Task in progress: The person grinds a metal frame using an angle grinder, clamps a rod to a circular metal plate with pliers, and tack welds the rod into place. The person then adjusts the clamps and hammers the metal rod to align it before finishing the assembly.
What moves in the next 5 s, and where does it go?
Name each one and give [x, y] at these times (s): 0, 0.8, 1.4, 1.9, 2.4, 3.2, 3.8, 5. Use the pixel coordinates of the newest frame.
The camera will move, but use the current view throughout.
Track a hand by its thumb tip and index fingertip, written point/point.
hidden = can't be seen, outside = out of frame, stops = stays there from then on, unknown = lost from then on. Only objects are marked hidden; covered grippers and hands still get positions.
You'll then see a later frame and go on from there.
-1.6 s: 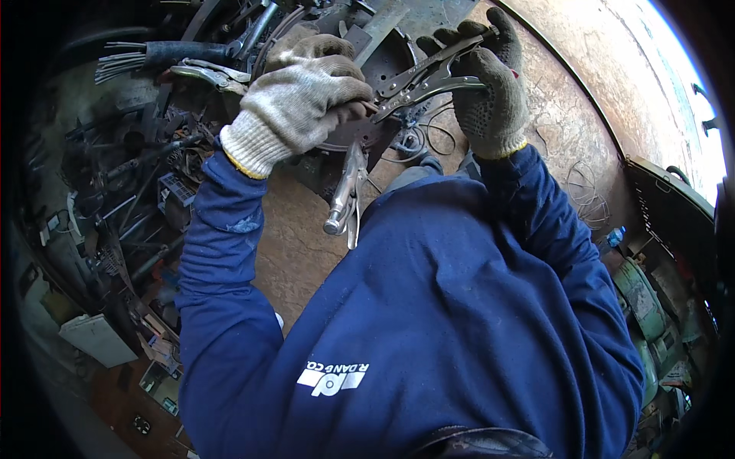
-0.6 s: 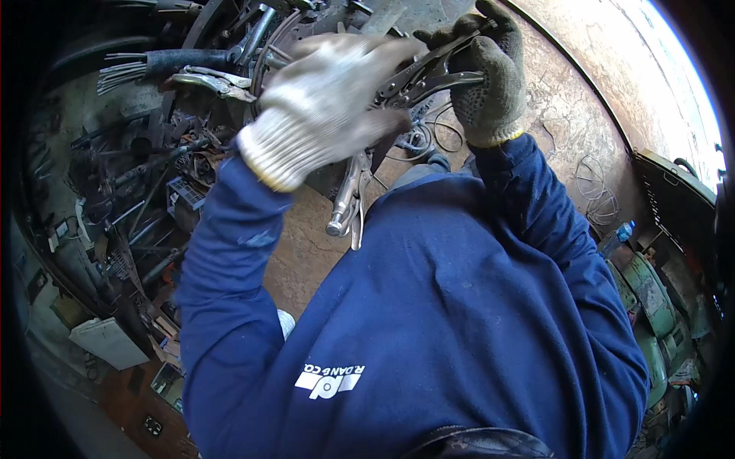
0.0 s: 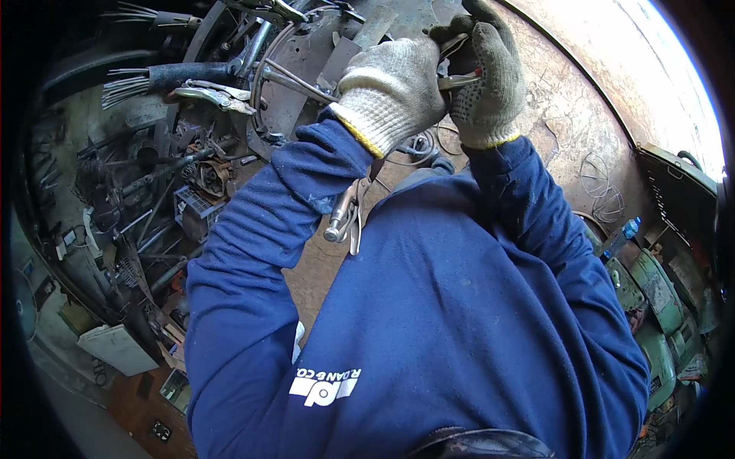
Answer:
locking pliers with red lever: [448, 69] [447, 57] [419, 83] stops
left hand: [441, 83]/[420, 62] [444, 80]/[417, 64] [281, 56]/[272, 26] [342, 114]/[347, 93] [346, 99]/[351, 83] [321, 108]/[306, 111] [323, 86]/[310, 98] [314, 95]/[317, 115]
right hand: [486, 31]/[472, 5] [492, 13]/[467, 4] [576, 80]/[542, 67] [535, 162]/[532, 169] [546, 169]/[541, 175] [547, 168]/[550, 171] [510, 87]/[513, 96] [280, 14]/[270, 9]

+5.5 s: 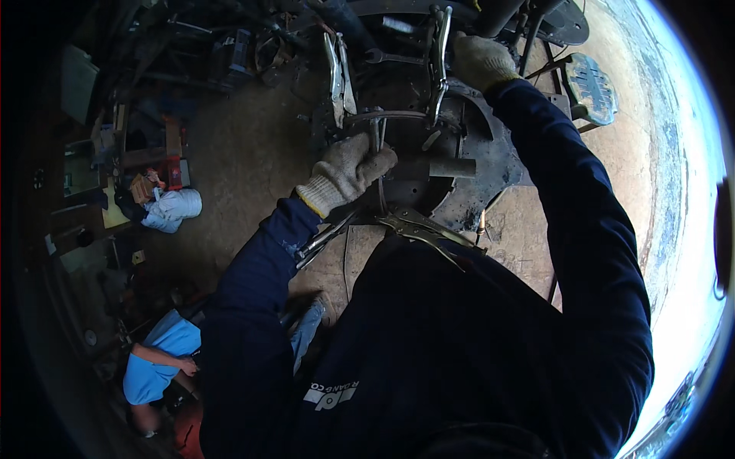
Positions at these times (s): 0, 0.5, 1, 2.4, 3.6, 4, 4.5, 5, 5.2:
ball-peen hammer: hidden hidden hidden [435, 195] [447, 195] [441, 198] [464, 198] [457, 196] [464, 197]
left hand: [382, 157]/[380, 160] [392, 153]/[377, 158] [395, 144]/[382, 151] [395, 177]/[401, 162] [391, 177]/[400, 168] stops
right hand: [457, 55]/[462, 49] [486, 70]/[491, 68] [500, 58]/[504, 54] [425, 228]/[423, 213] [441, 223]/[428, 208] [436, 218]/[429, 205] [458, 228]/[443, 201] [452, 215]/[435, 201] [457, 226]/[440, 204]

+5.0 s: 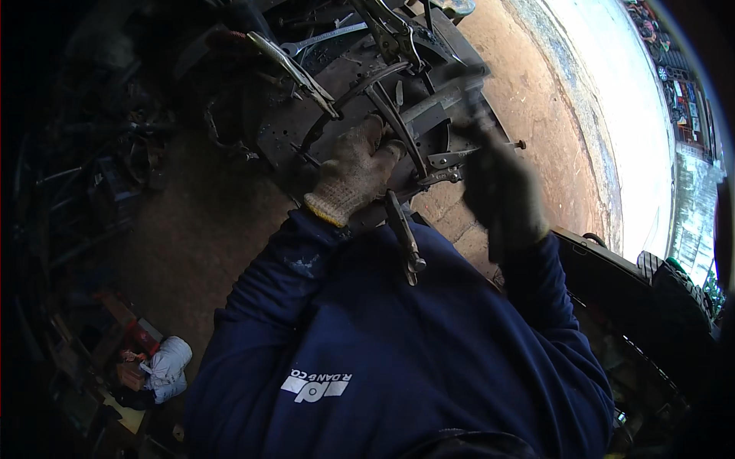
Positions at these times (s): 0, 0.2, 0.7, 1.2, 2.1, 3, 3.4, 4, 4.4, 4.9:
ball-peen hammer: [480, 115] [502, 106] [473, 120] [496, 107] [520, 95] [457, 128] [469, 124] [476, 130] [472, 140] [484, 165]
left hand: [394, 148]/[394, 134] [393, 148]/[395, 132] [394, 150]/[395, 129] [390, 150]/[392, 121] [397, 146]/[397, 128] [398, 149]/[397, 123] [399, 149]/[400, 123] [408, 135]/[401, 130] [401, 125]/[399, 134] [369, 108]/[380, 110]
right hand: [492, 131]/[459, 135] [520, 129]/[478, 129] [488, 133]/[452, 138] [510, 123]/[470, 123] [525, 121]/[481, 120] [466, 151]/[434, 168] [480, 143]/[449, 158] [489, 154]/[451, 164] [482, 162]/[447, 171] [486, 191]/[456, 185]

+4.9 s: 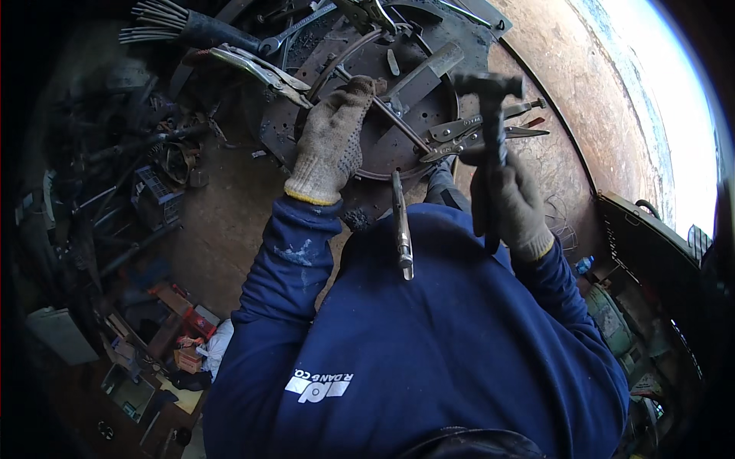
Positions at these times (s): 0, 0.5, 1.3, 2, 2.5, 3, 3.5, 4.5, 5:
ball-peen hammer: [493, 132] [457, 171] [463, 161] [507, 154] [458, 146] [467, 121] [484, 115] [446, 92] [482, 116]
left hand: [355, 87]/[374, 85] [368, 100]/[378, 81] [365, 85]/[377, 83] [371, 91]/[374, 88] [367, 70]/[381, 87] [375, 71]/[383, 92] [377, 79]/[386, 89] [418, 108]/[398, 127] [368, 62]/[383, 76]
right hand: [496, 164]/[464, 158] [463, 203]/[465, 173] [455, 199]/[459, 165] [478, 204]/[470, 169] [453, 175]/[461, 166] [463, 162]/[462, 158] [483, 150]/[473, 154] [450, 135]/[467, 140] [480, 150]/[474, 157]

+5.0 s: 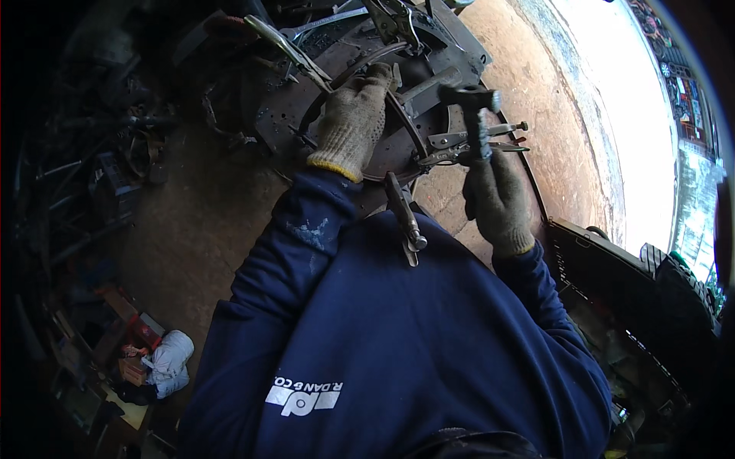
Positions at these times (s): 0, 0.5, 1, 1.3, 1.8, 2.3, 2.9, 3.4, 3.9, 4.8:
ball-peen hammer: [477, 131] [447, 134] [481, 135] [487, 170] [476, 205] [429, 200] [407, 189] [408, 189] [414, 201] [406, 172]
left hand: [380, 69]/[385, 86] [383, 63]/[384, 84] [381, 71]/[386, 85] [378, 66]/[368, 83] [383, 119]/[392, 100] [385, 113]/[399, 101] [382, 111]/[397, 100] [388, 110]/[403, 98] stops
right hand: [473, 159]/[463, 166] [451, 171]/[457, 160] [469, 165]/[468, 167] [477, 198]/[466, 193] [467, 226]/[456, 218] [433, 224]/[443, 199] [420, 211]/[432, 188] [418, 208]/[431, 184] [422, 218]/[433, 195] [418, 198]/[433, 187]

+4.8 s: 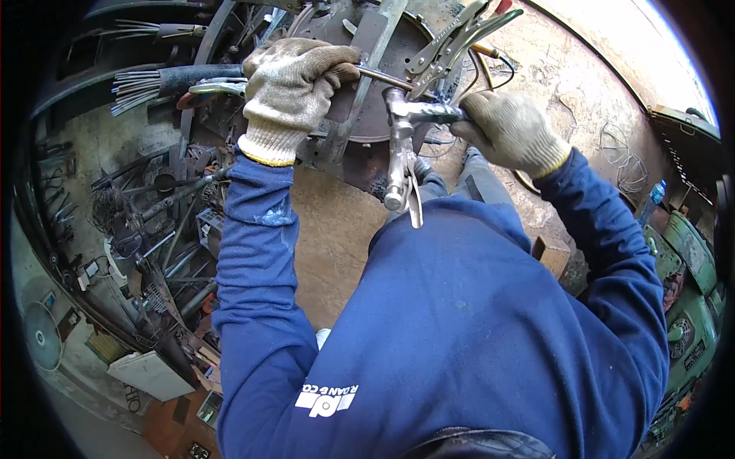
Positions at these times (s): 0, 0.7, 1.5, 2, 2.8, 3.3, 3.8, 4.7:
ball-peen hammer: [430, 112] [490, 138] [530, 125] [538, 54] outside outside outside hidden
left hand: [351, 69]/[353, 50] [355, 68]/[365, 42] [339, 87]/[346, 47] [342, 70]/[343, 49] [333, 83]/[337, 53] [330, 88]/[333, 61] [329, 82]/[330, 56] [462, 11]/[462, 20]
right hand: [456, 134]/[470, 115] [495, 157]/[498, 141] [519, 139]/[511, 142] [530, 67]/[527, 72] outside outside outside outside

